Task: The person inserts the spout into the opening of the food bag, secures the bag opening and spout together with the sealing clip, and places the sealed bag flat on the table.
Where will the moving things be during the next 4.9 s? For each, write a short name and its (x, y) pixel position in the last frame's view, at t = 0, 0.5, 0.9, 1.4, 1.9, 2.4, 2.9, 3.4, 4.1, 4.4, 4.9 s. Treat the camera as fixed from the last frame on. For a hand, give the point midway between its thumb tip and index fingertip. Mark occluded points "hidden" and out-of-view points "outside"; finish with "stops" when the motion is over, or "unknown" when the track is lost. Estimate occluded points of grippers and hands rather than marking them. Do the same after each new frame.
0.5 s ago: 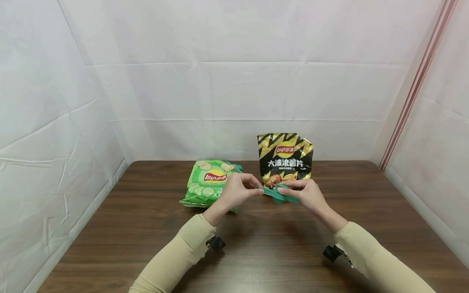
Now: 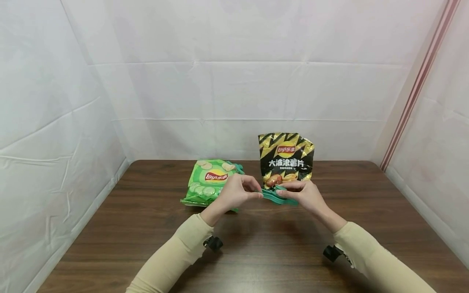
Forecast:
green hinged sealing clip: (280, 199) (280, 204) (279, 212) (280, 219) (287, 222) stops
green plastic spout: (279, 192) (277, 194) (279, 196) (285, 197) (290, 196) (292, 195) (293, 195) (295, 194) (298, 193) stops
left hand: (256, 192) (257, 195) (256, 201) (258, 212) (261, 218) (263, 219) (261, 222) (261, 209) (257, 170) (254, 158) (256, 145)
right hand: (271, 186) (270, 189) (273, 187) (280, 188) (286, 186) (287, 185) (287, 185) (291, 184) (295, 184) stops

